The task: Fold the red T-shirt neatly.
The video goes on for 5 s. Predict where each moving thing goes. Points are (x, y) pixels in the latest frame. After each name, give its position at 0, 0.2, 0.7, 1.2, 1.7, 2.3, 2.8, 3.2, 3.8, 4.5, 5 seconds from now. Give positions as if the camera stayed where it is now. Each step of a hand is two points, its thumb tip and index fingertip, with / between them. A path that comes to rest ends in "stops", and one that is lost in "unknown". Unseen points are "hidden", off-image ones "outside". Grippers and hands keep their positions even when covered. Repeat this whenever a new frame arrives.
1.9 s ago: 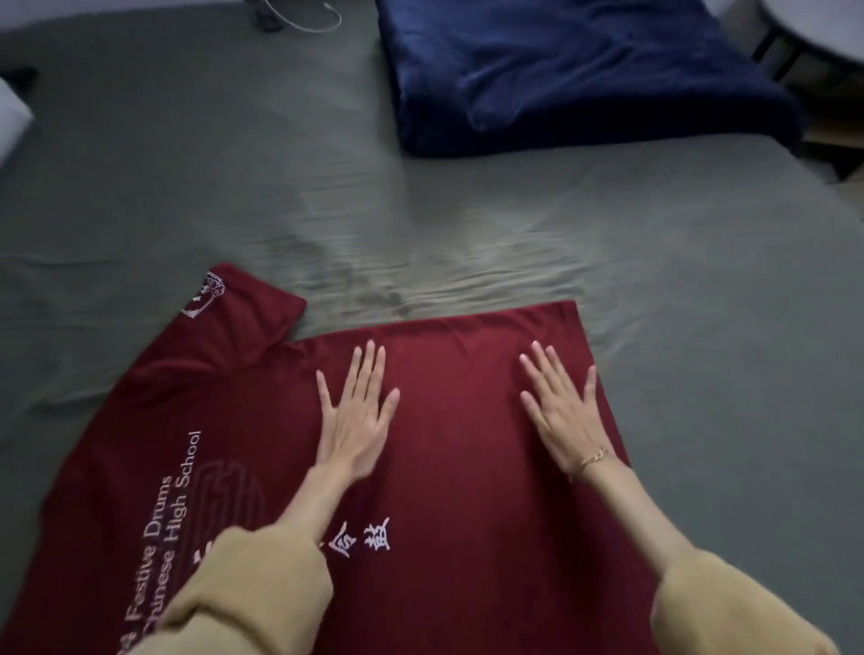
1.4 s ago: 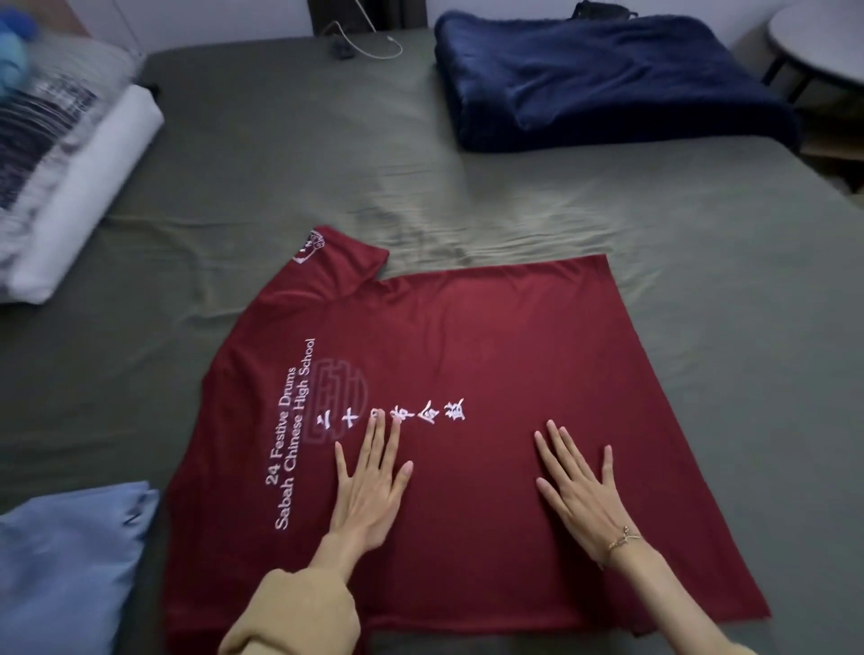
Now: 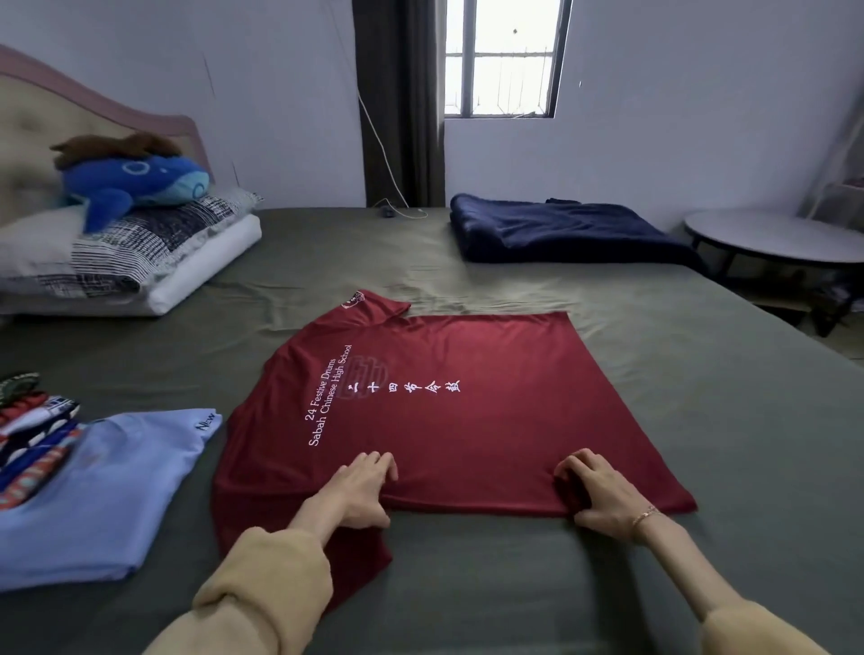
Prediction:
red T-shirt: (425, 412) (426, 412) (430, 408) (427, 394) (433, 374) (432, 375) (430, 374) (417, 378) (413, 372) (402, 372) (401, 370)
left hand: (384, 515)/(395, 477) (375, 491)/(392, 470) (372, 477)/(382, 472) (365, 432)/(371, 430) (382, 380)/(378, 389) (399, 386)/(378, 383) (290, 425)/(301, 409) (259, 454)/(284, 432) (269, 392)/(268, 391) (259, 397)/(272, 403) (284, 374)/(280, 402)
right hand: (580, 516)/(556, 477) (589, 491)/(565, 475) (575, 518)/(570, 491) (613, 444)/(607, 436) (602, 383)/(609, 386) (584, 388)/(601, 379) (430, 421)/(417, 402) (375, 445)/(358, 437) (346, 331)/(343, 320) (322, 353)/(334, 355) (326, 380)/(338, 386)

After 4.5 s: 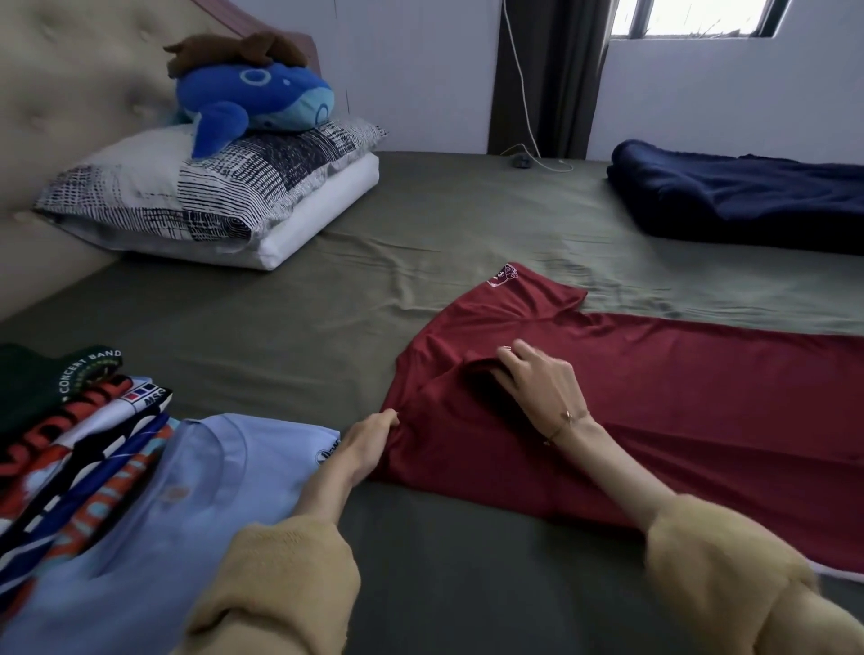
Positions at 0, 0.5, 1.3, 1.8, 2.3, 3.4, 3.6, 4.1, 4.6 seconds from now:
red T-shirt: (621, 419) (633, 423) (658, 427) (679, 429) (688, 452) outside outside outside outside
left hand: (393, 413)/(407, 422) (438, 394)/(418, 421) (461, 442)/(430, 397) (498, 496)/(535, 425) (451, 523)/(507, 446) outside outside outside outside
right hand: (492, 367)/(502, 368) (504, 416)/(517, 425) (650, 470)/(642, 419) outside outside outside outside outside outside

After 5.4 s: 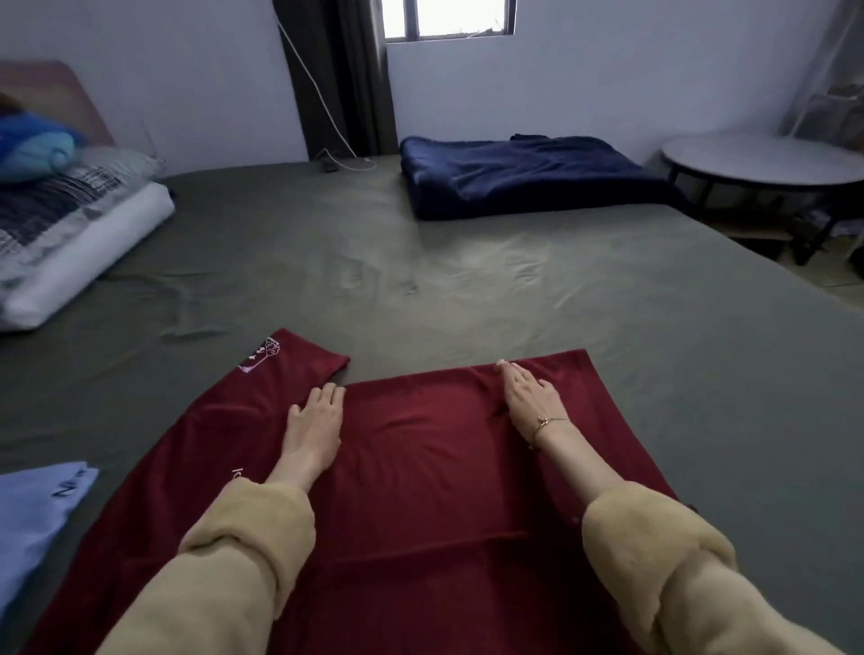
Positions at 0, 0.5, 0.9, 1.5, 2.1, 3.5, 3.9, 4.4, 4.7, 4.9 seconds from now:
red T-shirt: (385, 513) (382, 518) (379, 545) (392, 571) (384, 564) (374, 571) (348, 588) (346, 591) (333, 599) (342, 591)
left hand: (332, 422)/(341, 377) (311, 410)/(305, 380) (276, 473)/(294, 446) (255, 561)/(275, 523) (400, 509)/(401, 455) (139, 566)/(158, 582) (91, 554)/(153, 581) (122, 582)/(110, 594) (131, 583)/(111, 582) (134, 586)/(120, 567)
right hand: (517, 384)/(497, 355) (524, 388)/(521, 378) (601, 428)/(578, 421) (645, 496)/(622, 471) (534, 489)/(544, 439) (215, 539)/(259, 501) (224, 586)/(203, 478) (204, 649)/(159, 612) (175, 623)/(171, 647) (172, 581)/(192, 577)

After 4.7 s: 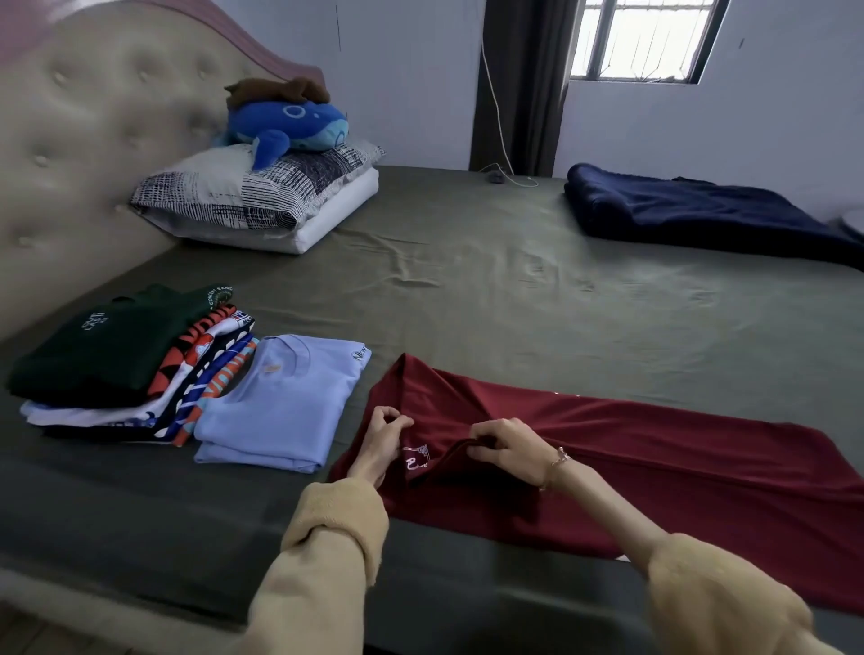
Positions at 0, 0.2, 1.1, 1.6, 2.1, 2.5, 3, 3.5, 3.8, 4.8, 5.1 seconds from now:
red T-shirt: (574, 470) (573, 471) (562, 471) (571, 471) (574, 472) (577, 473) (586, 476) (575, 474) (565, 467) (490, 452) (478, 447)
left hand: (410, 424)/(402, 418) (409, 428)/(403, 412) (413, 418)/(409, 423) (418, 423)/(415, 421) (469, 433)/(469, 400) (469, 437)/(472, 394) (607, 462)/(617, 426) (714, 491)/(713, 455) (660, 461)/(666, 428) (391, 384)/(414, 406) (391, 382)/(391, 392)
right hand: (466, 447)/(474, 456) (462, 423)/(467, 427) (508, 404)/(518, 400) (493, 424)/(479, 411) (476, 433)/(480, 400) (546, 433)/(551, 401) (737, 470)/(768, 454) (836, 493)/outside (760, 454)/(773, 444) (424, 397)/(429, 382) (376, 402)/(405, 381)

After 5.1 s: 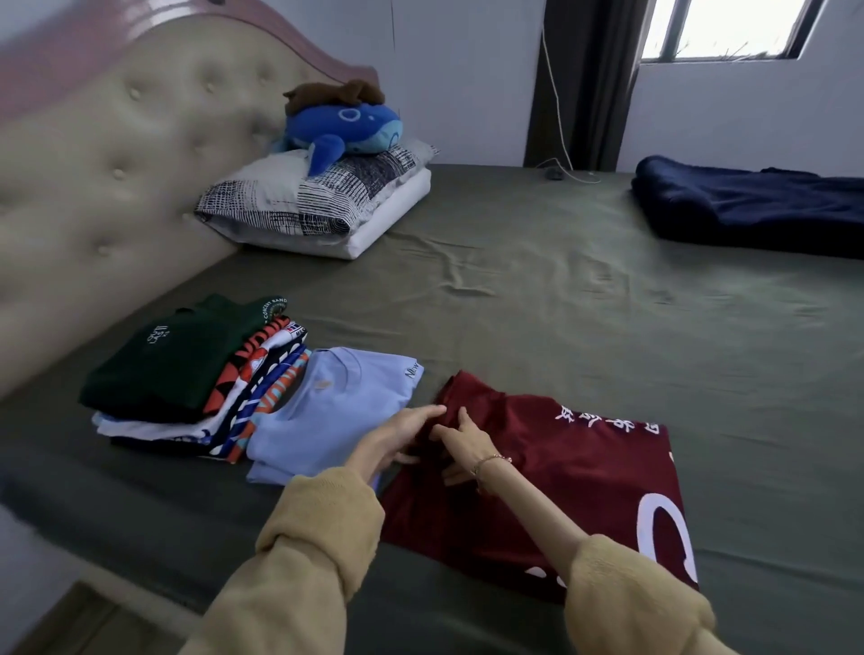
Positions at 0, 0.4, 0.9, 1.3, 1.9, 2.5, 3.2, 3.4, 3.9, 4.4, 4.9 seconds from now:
red T-shirt: (540, 486) (544, 492) (543, 497) (562, 507) (738, 561) (796, 586) (692, 558) (684, 553) (718, 485) (723, 558) (705, 553)
left hand: (444, 407)/(445, 418) (427, 430)/(416, 410) (544, 464)/(538, 425) (526, 454)/(506, 414) (679, 513)/(650, 452) (671, 503)/(654, 453) (558, 454)/(576, 481) (609, 457)/(565, 473) (637, 412)/(638, 417) (552, 514)/(592, 508) (620, 514)/(607, 509)
right hand: (428, 428)/(459, 404) (538, 430)/(537, 420) (657, 465)/(682, 486) (660, 475)/(677, 491) (836, 516)/(852, 529) outside (599, 470)/(605, 473) (678, 458)/(697, 456) (711, 424)/(724, 412) (799, 590)/(733, 579) (697, 493)/(685, 504)

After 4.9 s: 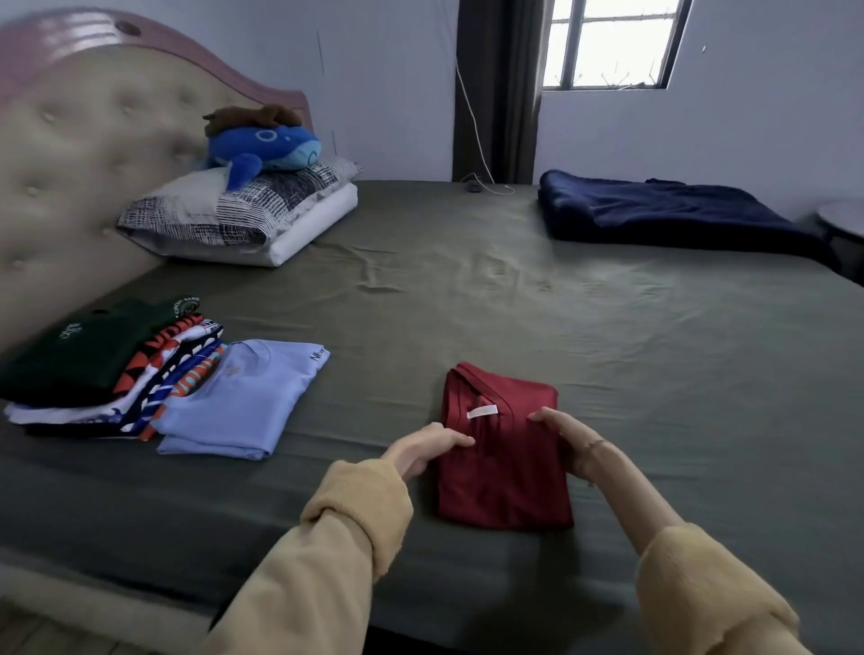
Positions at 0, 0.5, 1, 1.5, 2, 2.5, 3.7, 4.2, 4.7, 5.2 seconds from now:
red T-shirt: (502, 450) (346, 409) (194, 348) (211, 374) (198, 376) stops
folded dark green and orange-patterned shirts: (95, 351) (95, 351) (95, 351) (95, 351) (95, 351) (96, 346) (192, 332) (229, 361) (238, 375) (243, 375)
left hand: (472, 445)/(469, 447) (335, 402)/(352, 392) (179, 377)/(183, 363) (183, 411)/(173, 411) (44, 417)/(58, 427) (80, 363)/(82, 386) (170, 349)/(167, 341) (210, 385)/(181, 385) (192, 360)/(157, 434) (226, 380)/(233, 407)
right hand: (521, 419)/(522, 433) (410, 379)/(391, 382) (279, 335)/(250, 331) (293, 371)/(292, 363) (210, 349)/(206, 354) (133, 327)/(155, 344) (221, 284)/(213, 293) (268, 319)/(258, 322) (255, 321)/(290, 319) (248, 336)/(289, 351)

